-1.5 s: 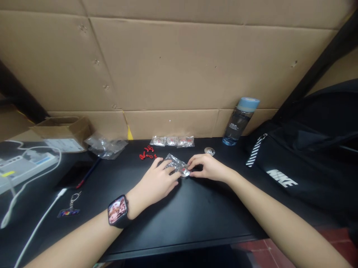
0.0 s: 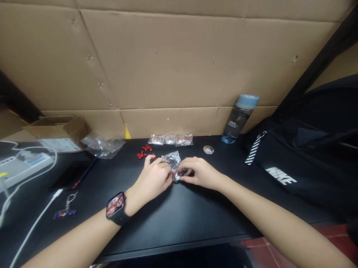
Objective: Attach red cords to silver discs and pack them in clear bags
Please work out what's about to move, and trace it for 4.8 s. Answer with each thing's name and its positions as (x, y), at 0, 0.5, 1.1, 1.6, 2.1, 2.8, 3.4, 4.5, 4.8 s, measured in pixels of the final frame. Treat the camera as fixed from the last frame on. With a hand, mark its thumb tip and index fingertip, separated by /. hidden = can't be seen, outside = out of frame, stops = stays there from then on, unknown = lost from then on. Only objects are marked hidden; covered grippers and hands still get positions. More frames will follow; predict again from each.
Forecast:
small clear plastic bag: (173, 161) (174, 161) (175, 166) (178, 169) (183, 170) (179, 167) (178, 168) (179, 168) (176, 166)
paired silver discs with red cords: (177, 176) (176, 171) (176, 168) (178, 167) (180, 166) (178, 167) (178, 169) (179, 168) (176, 166)
left hand: (171, 173)/(170, 177) (170, 173)/(170, 177) (176, 176)/(176, 177) (172, 177)/(174, 175) (176, 174)/(175, 175) (174, 171)/(172, 173) (171, 168)/(168, 175) (172, 173)/(177, 167) (174, 169)/(176, 166)
right hand: (180, 179)/(177, 174) (178, 173)/(176, 168) (180, 171)/(175, 166) (182, 174)/(175, 167) (191, 172)/(188, 168) (188, 169)/(188, 170) (187, 167)/(190, 171) (184, 170)/(176, 162) (183, 166)/(178, 166)

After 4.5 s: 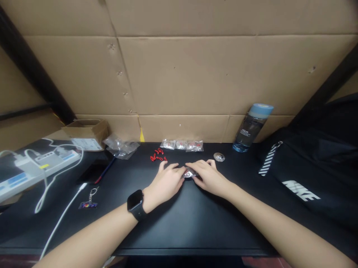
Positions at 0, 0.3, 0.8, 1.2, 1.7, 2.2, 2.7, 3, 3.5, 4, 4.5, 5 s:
small clear plastic bag: (189, 173) (186, 171) (188, 167) (169, 142) stops
paired silver discs with red cords: (189, 173) (186, 171) (188, 168) (168, 142) hidden hidden hidden hidden hidden hidden hidden hidden
silver disc: (219, 156) (219, 156) (219, 156) (219, 156) (219, 157) (221, 158) (221, 158) (219, 158) (194, 178) (194, 178) (193, 180) (197, 182)
left hand: (183, 178)/(188, 172) (185, 174)/(186, 171) (181, 169)/(183, 166) (168, 143)/(166, 141) (163, 148)/(164, 146) (150, 152)/(152, 151) (151, 153)/(153, 153) (147, 157)/(152, 154) (159, 162)/(165, 156) (163, 160)/(166, 160) (165, 161)/(166, 161) (167, 166)/(168, 165)
right hand: (194, 176)/(186, 167) (193, 172)/(189, 171) (194, 171)/(191, 162) (219, 154)/(216, 149) (219, 161)/(214, 154) (222, 162)/(217, 159) (224, 163)/(220, 157) (221, 164)/(214, 158) (197, 186)/(192, 182) (199, 185)/(193, 177) (197, 187)/(189, 180) (199, 192)/(192, 180)

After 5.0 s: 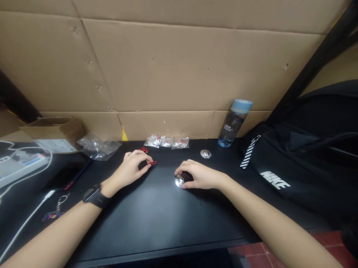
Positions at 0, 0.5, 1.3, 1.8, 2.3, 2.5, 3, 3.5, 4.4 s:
silver disc: (180, 179) (186, 181) (191, 167) (191, 170) (193, 170) (193, 168) (193, 164) (171, 172) (168, 174)
short red cord: (153, 162) (153, 164) (152, 164) (152, 165) (152, 165) (152, 165) (151, 169) (164, 170) (166, 175)
left hand: (150, 165)/(152, 163) (152, 164)/(154, 164) (151, 164)/(152, 164) (150, 164)/(152, 165) (150, 165)/(152, 166) (150, 165)/(152, 166) (151, 168)/(150, 170) (164, 170)/(163, 169) (164, 173)/(166, 174)
right hand: (182, 189)/(176, 177) (187, 190)/(182, 181) (196, 165)/(188, 163) (193, 165)/(189, 168) (193, 177)/(189, 167) (195, 175)/(189, 165) (196, 172)/(188, 161) (171, 182)/(171, 161) (168, 188)/(168, 167)

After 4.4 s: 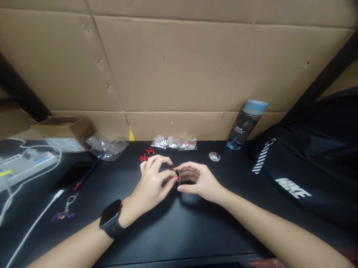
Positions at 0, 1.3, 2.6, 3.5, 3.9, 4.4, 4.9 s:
silver disc: (178, 179) (176, 183) (177, 178) (178, 177) (175, 174) (178, 177) (187, 173)
short red cord: (175, 179) (172, 181) (171, 179) (174, 174) (179, 172) (182, 174) (188, 168)
left hand: (173, 177)/(175, 178) (175, 180)/(175, 183) (176, 184)/(176, 166) (173, 182)/(179, 171) (171, 179)/(175, 172) (172, 185)/(179, 173) (177, 189)/(186, 179)
right hand: (179, 194)/(177, 171) (178, 195)/(173, 175) (178, 190)/(176, 171) (181, 175)/(180, 177) (185, 175)/(184, 177) (186, 174)/(186, 176) (189, 169)/(189, 171)

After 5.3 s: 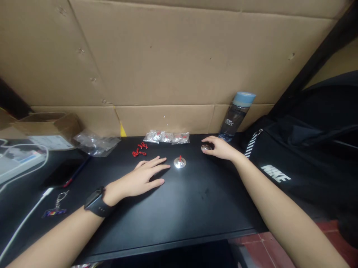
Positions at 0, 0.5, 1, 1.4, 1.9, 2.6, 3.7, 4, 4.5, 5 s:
silver disc: (206, 147) (206, 148) (206, 148) (188, 154) (177, 158) (168, 163) (168, 165) (168, 164) (168, 165) (165, 166)
short red cord: hidden hidden hidden (144, 152) (162, 159) (168, 166) (168, 167) (164, 166) (163, 164) (171, 165)
left hand: (162, 180)/(170, 167) (157, 182)/(168, 167) (154, 173)/(161, 164) (143, 152)/(145, 152) (161, 161)/(161, 159) (161, 164)/(166, 164) (165, 164)/(167, 163) (170, 171)/(167, 156) (168, 172)/(170, 160) (167, 173)/(167, 162)
right hand: (204, 150)/(200, 143) (207, 152)/(203, 147) (208, 149)/(204, 142) (190, 160)/(182, 152) (178, 166)/(177, 153) (171, 174)/(172, 155) (169, 177)/(170, 159) (171, 174)/(168, 160) (174, 167)/(170, 165) (179, 166)/(176, 166)

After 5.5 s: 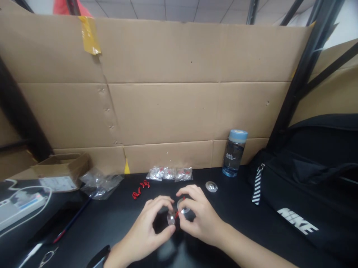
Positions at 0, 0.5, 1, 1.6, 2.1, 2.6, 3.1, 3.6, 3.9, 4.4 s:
silver disc: (183, 206) (183, 206) (182, 206) (174, 195) (180, 205) (181, 209) (184, 210) stops
silver disc: (171, 218) (170, 227) (165, 216) (166, 198) (165, 209) (163, 211) stops
short red cord: hidden hidden (184, 202) (178, 196) (181, 199) (183, 202) (185, 204) stops
short red cord: (176, 214) (174, 221) (165, 213) (163, 197) (161, 209) stops
left hand: (170, 224)/(173, 214) (175, 223)/(176, 224) (164, 213)/(166, 218) (165, 195)/(165, 200) (160, 207)/(163, 211) (161, 218)/(167, 199) (137, 259)/(140, 226) unknown
right hand: (183, 215)/(180, 216) (178, 220)/(177, 222) (187, 204)/(180, 199) (179, 195)/(177, 197) (185, 202)/(181, 208) (182, 210)/(175, 199) (207, 246)/(208, 215) (210, 248)/(212, 216) stops

